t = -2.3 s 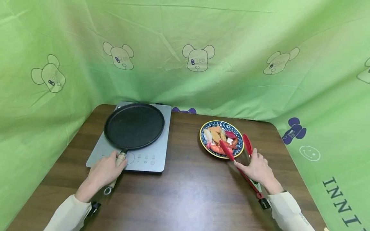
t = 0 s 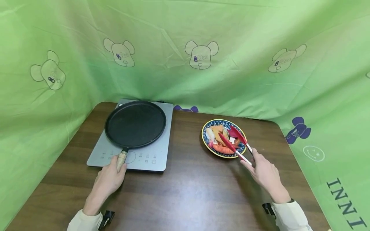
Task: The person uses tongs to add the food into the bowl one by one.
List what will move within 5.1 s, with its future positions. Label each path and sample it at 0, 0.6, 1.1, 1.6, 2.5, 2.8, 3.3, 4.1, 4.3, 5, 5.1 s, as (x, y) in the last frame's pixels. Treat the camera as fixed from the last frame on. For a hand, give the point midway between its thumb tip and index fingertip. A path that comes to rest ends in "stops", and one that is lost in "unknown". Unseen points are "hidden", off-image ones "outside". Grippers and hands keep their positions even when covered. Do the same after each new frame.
red-tipped metal tongs: (243, 151) (239, 150) (236, 149) (236, 149) (239, 146) (238, 144) (236, 140) (213, 137) (208, 138) (190, 135) (187, 135)
orange-yellow food slice: (218, 135) (218, 135) (218, 135) (221, 135) (222, 128) (222, 126) (220, 121) (195, 119) (189, 119) (170, 119) (166, 120)
right hand: (251, 157) (246, 156) (244, 154) (244, 153) (246, 150) (246, 148) (243, 144) (220, 143) (215, 142) (196, 139) (193, 139)

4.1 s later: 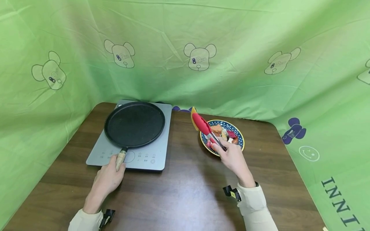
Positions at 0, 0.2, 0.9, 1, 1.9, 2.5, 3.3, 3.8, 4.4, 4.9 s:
red-tipped metal tongs: (211, 137) (206, 137) (189, 134) (185, 135) (165, 136) (162, 132) (156, 128) (153, 126) (151, 123) (147, 124)
orange-yellow food slice: (194, 119) (188, 119) (169, 119) (165, 120) (146, 125) (142, 123) (138, 119) (137, 117) (135, 116) (133, 117)
right hand: (218, 143) (213, 142) (195, 138) (191, 139) (172, 141) (167, 135) (162, 133) (160, 131) (157, 129) (154, 130)

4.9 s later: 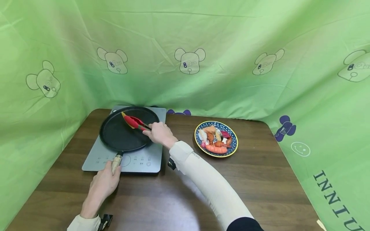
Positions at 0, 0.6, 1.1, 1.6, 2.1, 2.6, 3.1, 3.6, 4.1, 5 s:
red-tipped metal tongs: (142, 127) (140, 126) (157, 124) (190, 129) (215, 138) (227, 141) (230, 143) (231, 146) (232, 146) (235, 144)
right hand: (149, 132) (147, 133) (163, 131) (197, 137) (221, 141) (235, 144) (237, 147) (239, 153) (239, 152) (241, 147)

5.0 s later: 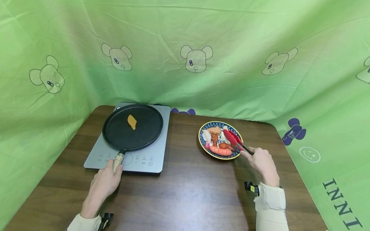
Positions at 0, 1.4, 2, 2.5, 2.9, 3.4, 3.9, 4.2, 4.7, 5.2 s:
red-tipped metal tongs: (241, 147) (235, 138) (224, 138) (211, 140) (203, 137) (194, 134) (188, 133) (182, 133) (173, 134) (171, 136)
cream-colored dumpling: (227, 130) (217, 115) (205, 116) (191, 119) (182, 118) (172, 113) (166, 113) (160, 113) (151, 117) (150, 119)
right hand: (248, 150) (243, 143) (233, 145) (220, 146) (211, 144) (201, 138) (195, 138) (190, 137) (180, 139) (177, 140)

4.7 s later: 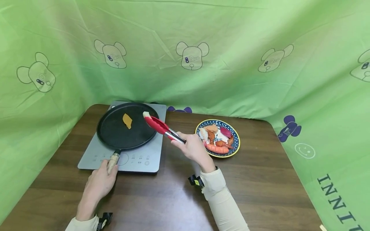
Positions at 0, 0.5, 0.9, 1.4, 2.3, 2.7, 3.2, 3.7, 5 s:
red-tipped metal tongs: (169, 133) (167, 135) (167, 130) (160, 127) (154, 121) (150, 120) (150, 120) (161, 123) (203, 132)
cream-colored dumpling: (147, 116) (145, 117) (146, 115) (139, 115) (136, 110) (133, 110) (133, 113) (138, 112) (138, 112)
right hand: (176, 138) (173, 139) (173, 137) (167, 134) (161, 128) (158, 127) (158, 127) (167, 129) (209, 137)

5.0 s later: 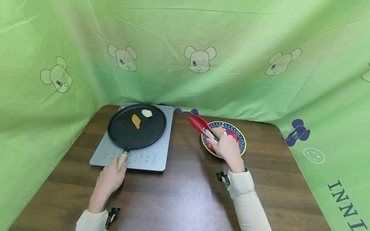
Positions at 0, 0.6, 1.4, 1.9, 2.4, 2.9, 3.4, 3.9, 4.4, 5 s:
red-tipped metal tongs: (209, 133) (219, 139) (225, 144) (222, 143) (223, 144) (224, 144) (224, 146) (225, 147) (228, 142) (230, 136)
white shrimp with pink tail: (209, 136) (209, 136) (209, 136) (209, 136) (209, 136) (209, 136) (209, 136) (209, 135) (212, 127) (216, 118)
right hand: (215, 138) (226, 145) (233, 152) (231, 153) (232, 153) (234, 153) (231, 153) (232, 152) (235, 145) (237, 140)

